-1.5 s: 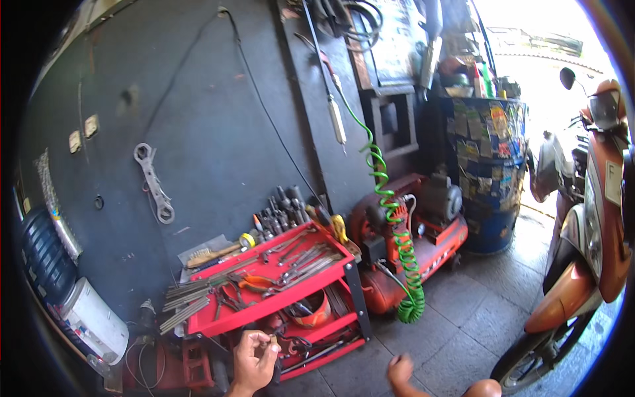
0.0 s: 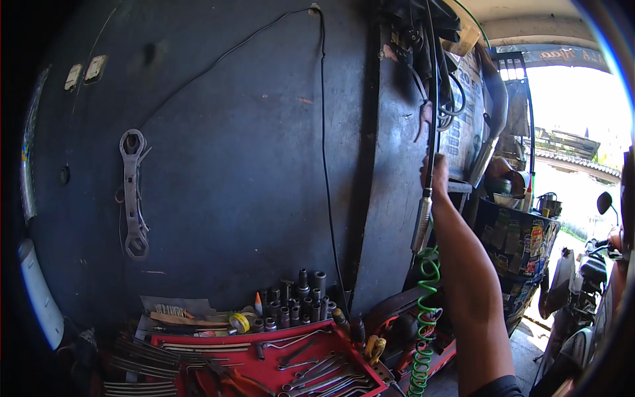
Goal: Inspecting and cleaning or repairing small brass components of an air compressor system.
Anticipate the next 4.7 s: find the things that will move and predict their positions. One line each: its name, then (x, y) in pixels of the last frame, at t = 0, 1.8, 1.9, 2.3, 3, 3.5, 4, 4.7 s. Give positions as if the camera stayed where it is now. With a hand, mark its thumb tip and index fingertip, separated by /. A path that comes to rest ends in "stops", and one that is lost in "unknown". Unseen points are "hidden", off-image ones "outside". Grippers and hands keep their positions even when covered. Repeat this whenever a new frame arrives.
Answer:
air blow gun with long metal nozzle: (425, 114) outside outside outside hidden hidden outside outside
green coiled air hose: (425, 332) outside outside outside outside outside stops
brass valve fitting: hidden hidden hidden (408, 384) outside outside stops
left hand: outside (371, 367)/(366, 369) (376, 372)/(374, 376) (410, 379)/(414, 380) outside outside stops
right hand: (427, 154)/(431, 155) outside outside outside unknown

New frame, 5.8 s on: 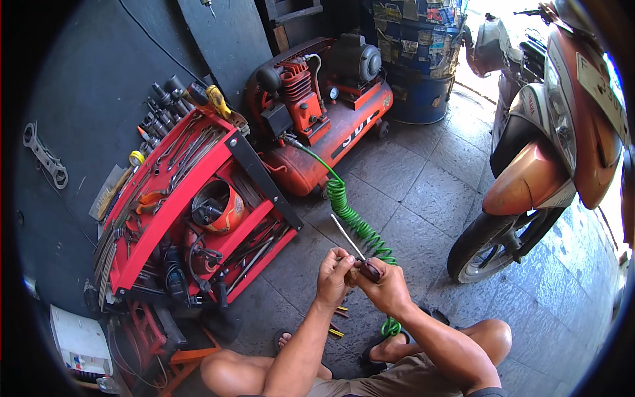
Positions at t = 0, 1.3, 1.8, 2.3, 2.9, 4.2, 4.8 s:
air blow gun with long metal nozzle: (367, 267) (363, 282) (362, 316) (347, 338) (335, 325) (331, 319) (331, 316)
green coiled air hose: (364, 230) (362, 232) (364, 230) (359, 219) (347, 211) stops
brass valve fitting: (351, 264) (311, 249) (270, 274) (254, 295) (249, 291) (256, 291) (262, 292)
left hand: (350, 255)/(347, 254) (309, 245)/(304, 237) (258, 267)/(267, 258) (237, 288)/(248, 284) (237, 286)/(240, 280) (246, 286)/(243, 279) (253, 289)/(250, 280)
right hand: (356, 276)/(361, 272) (354, 290)/(361, 291) (352, 325)/(361, 316) (341, 344)/(345, 331) (333, 325)/(335, 318) (329, 319)/(329, 311) (327, 316)/(337, 312)

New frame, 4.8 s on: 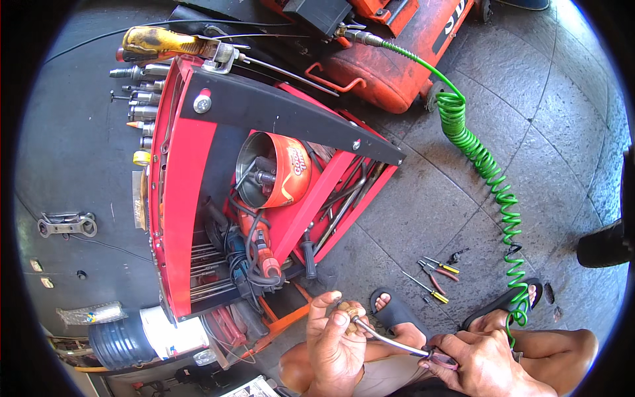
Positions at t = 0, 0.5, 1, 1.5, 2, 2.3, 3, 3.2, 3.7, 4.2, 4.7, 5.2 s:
air blow gun with long metal nozzle: (438, 358) (437, 354) (439, 360) (441, 366) (439, 366) (433, 368) (437, 362) (433, 366) (431, 365) (430, 364) (442, 370) (441, 373)
green coiled air hose: (484, 163) (486, 164) (490, 171) (496, 178) (493, 179) (499, 187) (496, 187) (497, 188) (498, 184) (495, 184) (491, 177) (494, 172)
brass valve fitting: (348, 313) (358, 304) (360, 315) (357, 321) (356, 323) (353, 324) (354, 319) (356, 318) (356, 317) (353, 317) (329, 326) (325, 319)
left hand: (334, 314)/(331, 293) (348, 309)/(340, 288) (353, 319)/(343, 299) (353, 328)/(339, 305) (352, 328)/(341, 306) (348, 330)/(336, 309) (343, 321)/(337, 304) (344, 318)/(340, 304) (346, 319)/(340, 304) (338, 316)/(339, 304) (312, 323)/(324, 318) (307, 320)/(317, 314)
right hand: (432, 359)/(446, 351) (435, 356)/(451, 352) (429, 364)/(445, 358) (437, 366)/(451, 363) (434, 368)/(448, 365) (430, 370)/(444, 363) (430, 368)/(447, 361) (426, 373)/(443, 368) (425, 373)/(444, 368) (424, 371)/(444, 366) (438, 374)/(447, 362) (442, 372)/(450, 367)

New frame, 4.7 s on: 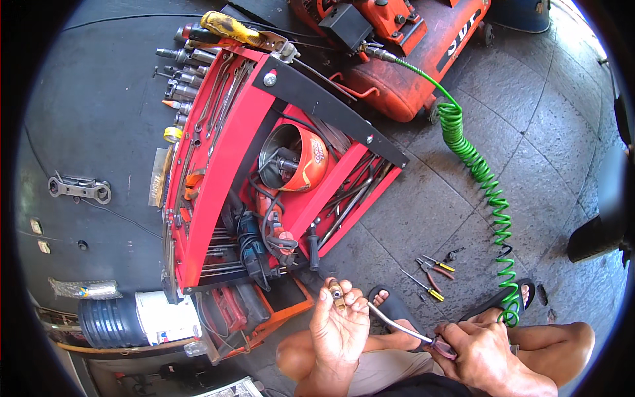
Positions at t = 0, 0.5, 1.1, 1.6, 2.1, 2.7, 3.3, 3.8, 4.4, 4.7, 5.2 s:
air blow gun with long metal nozzle: (440, 346) (442, 344) (429, 332) (422, 335) (423, 332) (428, 334) (430, 336) (430, 336) (434, 337) (438, 335) (438, 346)
brass valve fitting: (336, 294) (333, 287) (340, 284) (346, 294) (349, 293) (351, 291) (357, 290) (356, 293) (359, 289) (360, 294) (352, 310)
left hand: (321, 290)/(332, 286) (317, 286)/(326, 282) (329, 285)/(323, 272) (337, 293)/(326, 279) (342, 292)/(332, 279) (343, 289)/(337, 275) (348, 289)/(343, 274) (349, 291)/(344, 275) (350, 288)/(354, 270) (340, 285)/(352, 284) (339, 281)/(351, 302)
right hand: (437, 350)/(446, 338) (442, 343)/(450, 338) (428, 334)/(438, 326) (416, 341)/(436, 336) (418, 341)/(434, 335) (422, 341)/(437, 334) (424, 342)/(438, 334) (423, 343)/(438, 335) (425, 345)/(441, 337) (427, 347)/(441, 337) (427, 360)/(443, 349)

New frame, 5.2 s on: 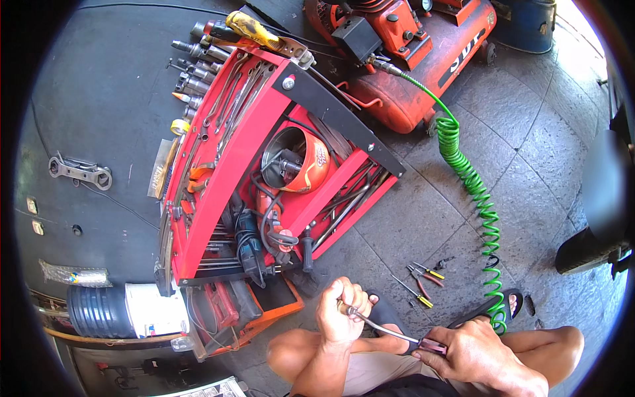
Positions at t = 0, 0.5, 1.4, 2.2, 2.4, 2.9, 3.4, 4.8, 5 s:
air blow gun with long metal nozzle: (429, 345) (428, 347) (431, 346) (522, 285) (534, 287) (530, 284) (472, 313) (467, 338) (468, 337)
green coiled air hose: (473, 184) (473, 183) (473, 184) (483, 198) (491, 196) (496, 190) (497, 197) (490, 209) (490, 207)
brass valve fitting: (346, 309) (349, 313) (351, 314) hidden hidden hidden (406, 269) (376, 303) (372, 303)
tiny brass pin: hidden hidden hidden hidden hidden hidden (401, 264) (391, 291) (392, 294)
left hand: (334, 279)/(346, 301) (340, 283)/(347, 306) (333, 281)/(349, 306) (385, 267)/(388, 261) (402, 280)/(402, 277) (410, 291)/(406, 290) (407, 247)/(409, 245) (380, 290)/(392, 284) (381, 293)/(390, 285)
right hand: (418, 358)/(434, 348) (419, 360)/(433, 350) (421, 359)/(437, 351) (496, 295)/(510, 274) (506, 295)/(520, 273) (507, 291)/(520, 272) (466, 318)/(483, 315) (452, 357)/(472, 343) (457, 356)/(475, 341)

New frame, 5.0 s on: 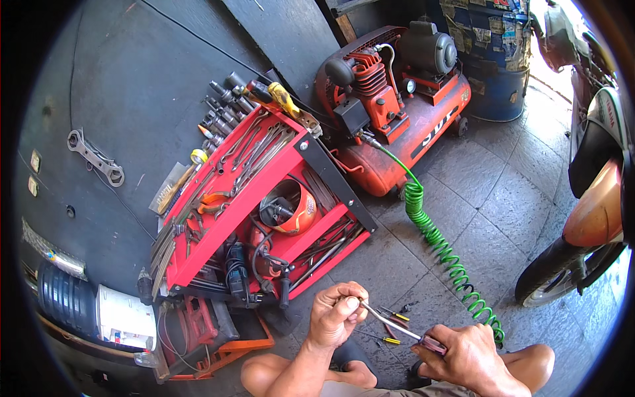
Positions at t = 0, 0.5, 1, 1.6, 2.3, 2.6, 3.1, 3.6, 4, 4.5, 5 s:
air blow gun with long metal nozzle: (428, 342) (429, 342) (429, 338) (439, 310) (443, 304) (437, 304) (435, 307) (438, 310) (431, 311) (460, 316) (444, 313)
green coiled air hose: (437, 241) (439, 241) (437, 242) (465, 283) (456, 278) (419, 220) (456, 276) (458, 280) (454, 256) (427, 252) (423, 250)
brass valve fitting: (345, 309) (337, 309) (329, 306) (560, 199) hidden hidden (526, 256) (425, 278) (381, 282) (244, 302) (224, 316)
tiny brass pin: (361, 302) (363, 302) (351, 294) (605, 188) hidden hidden (554, 288) (535, 325) hidden hidden hidden
left hand: (353, 301)/(360, 294) (359, 301)/(360, 297) (351, 295)/(352, 290) (593, 182)/(611, 168) unknown
right hand: (420, 359)/(435, 346) (420, 359)/(436, 347) (420, 352)/(436, 342) (428, 319)/(440, 309) (433, 311)/(441, 298) (432, 314)/(441, 301) (429, 318)/(439, 306) (433, 320)/(442, 310) (431, 318)/(441, 315) (450, 325)/(462, 322) (436, 322)/(447, 317)

